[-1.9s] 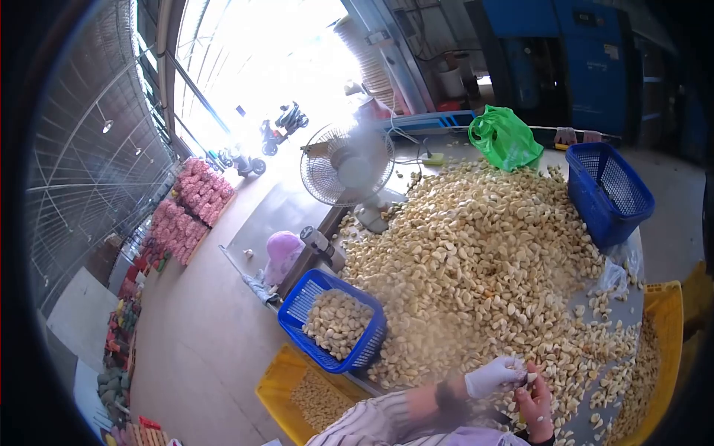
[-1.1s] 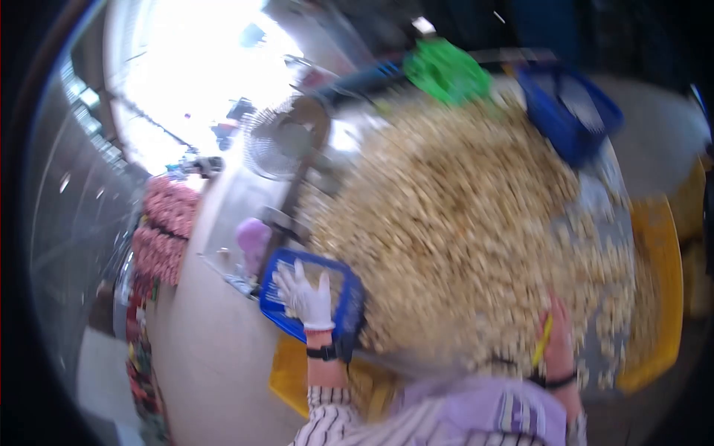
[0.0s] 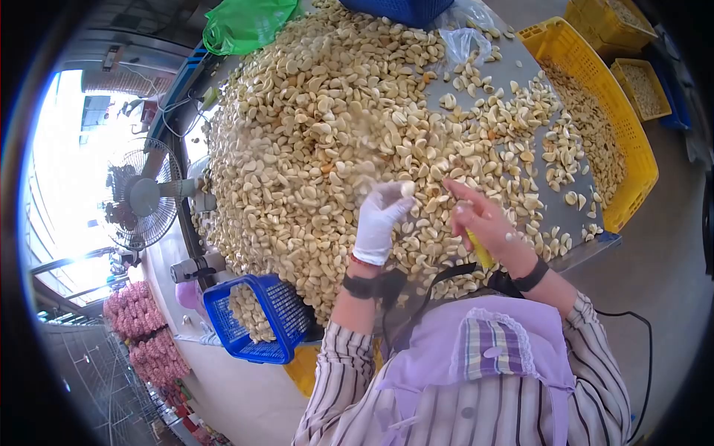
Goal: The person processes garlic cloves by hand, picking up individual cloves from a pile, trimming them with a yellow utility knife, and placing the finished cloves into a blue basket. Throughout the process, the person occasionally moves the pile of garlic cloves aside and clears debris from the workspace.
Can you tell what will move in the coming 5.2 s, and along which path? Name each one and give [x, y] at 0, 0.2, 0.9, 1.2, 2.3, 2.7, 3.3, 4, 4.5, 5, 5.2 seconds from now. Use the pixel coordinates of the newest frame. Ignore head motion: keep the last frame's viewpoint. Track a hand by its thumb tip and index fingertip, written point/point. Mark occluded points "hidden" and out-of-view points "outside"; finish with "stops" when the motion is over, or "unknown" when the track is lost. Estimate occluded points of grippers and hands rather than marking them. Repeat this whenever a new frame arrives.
yellow utility knife: [475, 240] [465, 247] [471, 239] [462, 252] [488, 231] [458, 241] [490, 230] [460, 242] [491, 226] [481, 244] [471, 253]
garlic clove: [408, 190] [427, 226] hidden hidden hidden hidden hidden hidden hidden hidden hidden
garlic clove: hidden hidden [396, 183] [425, 219] hidden hidden hidden hidden hidden hidden hidden
garlic clove: hidden hidden hidden hidden hidden hidden hidden hidden hidden [439, 191] [438, 207]
left hand: [410, 198]/[406, 187] [422, 234]/[422, 214] [396, 190]/[388, 180] [431, 222]/[422, 207] [416, 200]/[410, 190] [430, 228]/[426, 217] [422, 200]/[423, 196] [422, 223]/[419, 211] [430, 197]/[428, 197] [436, 200]/[436, 182] [439, 214]/[437, 201]
right hand: [457, 210]/[448, 187] [445, 223]/[431, 200] [453, 209]/[443, 191] [438, 231]/[431, 198] [480, 190]/[469, 177] [439, 238]/[434, 202] [480, 188]/[468, 175] [442, 238]/[435, 206] [483, 186]/[472, 171] [464, 209]/[456, 183] [448, 226]/[443, 190]

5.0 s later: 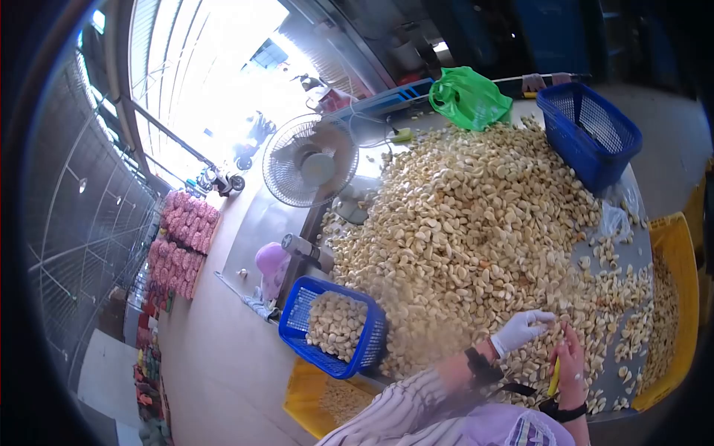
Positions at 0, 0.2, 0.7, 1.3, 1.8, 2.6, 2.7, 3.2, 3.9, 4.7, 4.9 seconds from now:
yellow utility knife: [556, 372] [548, 375] [557, 371] [554, 368] [544, 357] [548, 366] [548, 367] [535, 363] [548, 368] [533, 360] [531, 362]
garlic clove: [551, 323] [548, 333] [537, 339] hidden hidden hidden hidden hidden hidden hidden hidden
garlic clove: hidden hidden hidden [486, 273] [514, 313] hidden hidden hidden hidden hidden hidden
left hand: [546, 329]/[552, 316] [547, 338]/[550, 328] [532, 346]/[530, 333] [489, 275]/[481, 271] [508, 316]/[514, 313] [469, 296]/[467, 285] [469, 300]/[473, 297] [490, 337]/[504, 338] [470, 290]/[462, 290] [505, 337]/[511, 326] [513, 342]/[512, 337]
right hand: [561, 343]/[564, 323] [547, 349]/[555, 324] [556, 348]/[554, 329] [559, 338]/[554, 327] [538, 348]/[543, 327] [547, 342]/[546, 328] [547, 343]/[546, 330] [530, 353]/[529, 335] [548, 342]/[545, 329] [519, 362]/[531, 329] [517, 363]/[532, 328]

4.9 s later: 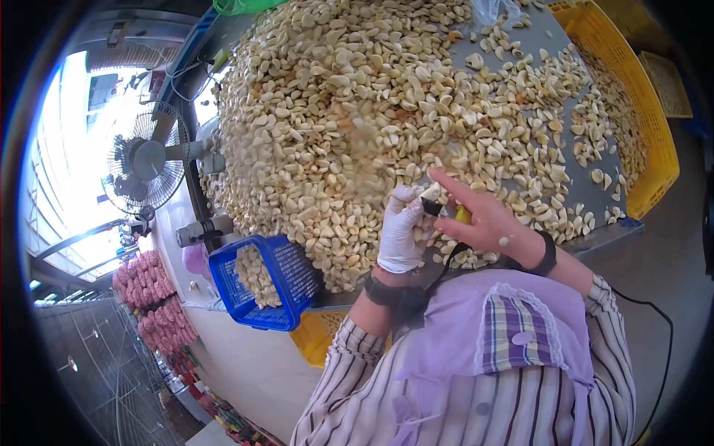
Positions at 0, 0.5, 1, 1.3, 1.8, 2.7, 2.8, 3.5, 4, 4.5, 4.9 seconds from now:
yellow utility knife: [461, 215] [482, 217] [485, 205] [492, 207] [459, 210] [490, 216] [507, 195] [553, 211] [591, 197] [595, 187] [599, 180]
left hand: [420, 200]/[416, 193] [335, 236]/[340, 223] [283, 229]/[268, 220] [342, 207]/[336, 204] [408, 198]/[400, 187] [418, 196]/[416, 192] [415, 179]/[421, 171] [518, 172]/[505, 162] [518, 173]/[515, 164] [525, 152]/[525, 151] [515, 131]/[514, 128]
right hand: [441, 225]/[435, 170] [463, 187]/[447, 165] [464, 165]/[450, 155] [471, 167]/[458, 157] [443, 214]/[432, 172] [469, 176]/[454, 162] [497, 155]/[483, 143] [544, 182]/[533, 151] [577, 163]/[560, 142] [586, 162]/[566, 140] [586, 145]/[570, 133]

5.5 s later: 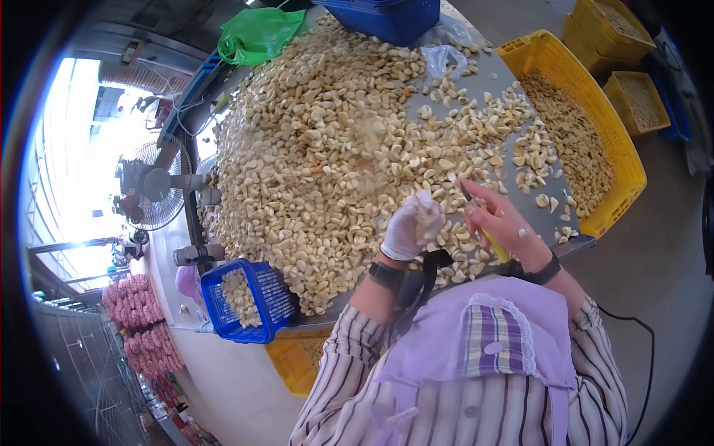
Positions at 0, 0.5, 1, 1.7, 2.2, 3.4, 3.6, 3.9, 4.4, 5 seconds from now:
yellow utility knife: [486, 230] [486, 233] [481, 225] [484, 220] [475, 223] [471, 223] [475, 221] [461, 216] [475, 219] [471, 213]
garlic clove: hidden hidden hidden hidden [394, 177] [419, 190] [426, 190] [441, 213] hidden hidden
left hand: [412, 198]/[422, 208] [391, 161]/[396, 145] [365, 109]/[363, 104] [366, 146]/[360, 145] [388, 179]/[387, 179] [418, 189]/[422, 179] [423, 192]/[423, 187] [431, 216]/[423, 208] [402, 173]/[389, 171] [398, 188]/[402, 188]
right hand: [471, 209]/[461, 187] [472, 201]/[463, 188] [468, 196]/[460, 189] [469, 190]/[466, 184] [460, 199]/[454, 181] [453, 205]/[443, 180] [457, 203]/[446, 174] [447, 222]/[432, 197] [456, 194]/[443, 180] [451, 202]/[444, 175]

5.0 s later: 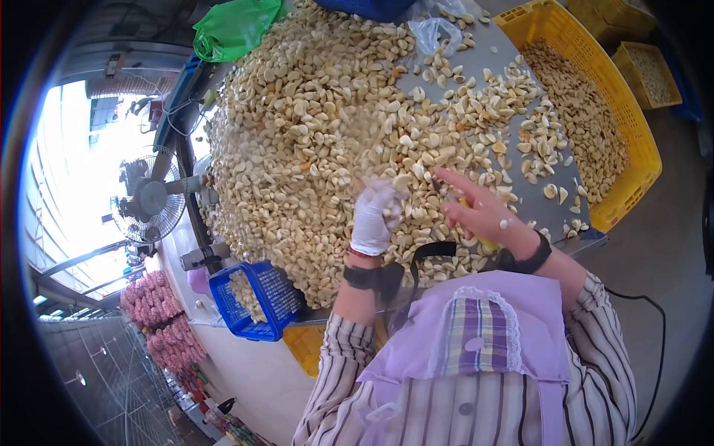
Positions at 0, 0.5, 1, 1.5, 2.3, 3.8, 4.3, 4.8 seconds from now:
yellow utility knife: [469, 217] [478, 211] [488, 199] [477, 199] [472, 186] [484, 192] [511, 198] [519, 226]
garlic clove: hidden hidden hidden [419, 145] [446, 162] hidden hidden hidden
left hand: [388, 189]/[393, 188] [387, 189]/[402, 181] [409, 142]/[397, 139] [413, 144]/[421, 141] [444, 167]/[444, 165] [396, 119]/[397, 117] [451, 154]/[444, 135] [470, 164]/[475, 159]
right hand: [445, 206]/[438, 173] [458, 183]/[442, 168] [472, 166]/[459, 161] [460, 177]/[456, 151] [459, 185]/[449, 154] [472, 163]/[463, 149] [505, 157]/[492, 144] [515, 186]/[508, 160]

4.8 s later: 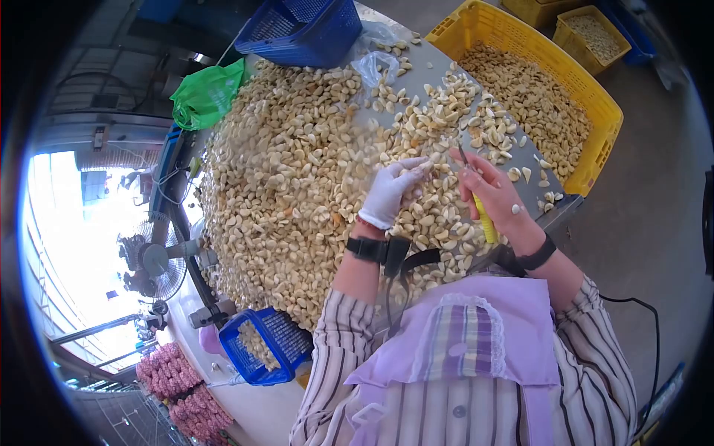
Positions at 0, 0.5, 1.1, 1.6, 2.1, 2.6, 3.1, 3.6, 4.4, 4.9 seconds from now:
yellow utility knife: [481, 209] [441, 247] [425, 270] [431, 237] [424, 243] [413, 263] [420, 257] [432, 241] [432, 235] [460, 209]
garlic clove: [427, 165] [415, 231] hidden hidden hidden hidden hidden hidden hidden hidden
left hand: [421, 169]/[427, 164] [404, 243]/[410, 226] [285, 309]/[287, 301] [282, 290]/[266, 283] [337, 267]/[329, 275] [369, 268]/[366, 259] [335, 291]/[345, 274] [392, 249]/[385, 245] [390, 238]/[386, 220] [358, 210]/[352, 202]
right hand: [463, 172]/[453, 155] [425, 259]/[414, 209] [397, 251]/[382, 227] [408, 203]/[398, 191] [395, 214]/[389, 208] [385, 255]/[376, 233] [384, 243]/[378, 225] [400, 218]/[389, 200] [391, 214]/[382, 201] [418, 175]/[410, 170]

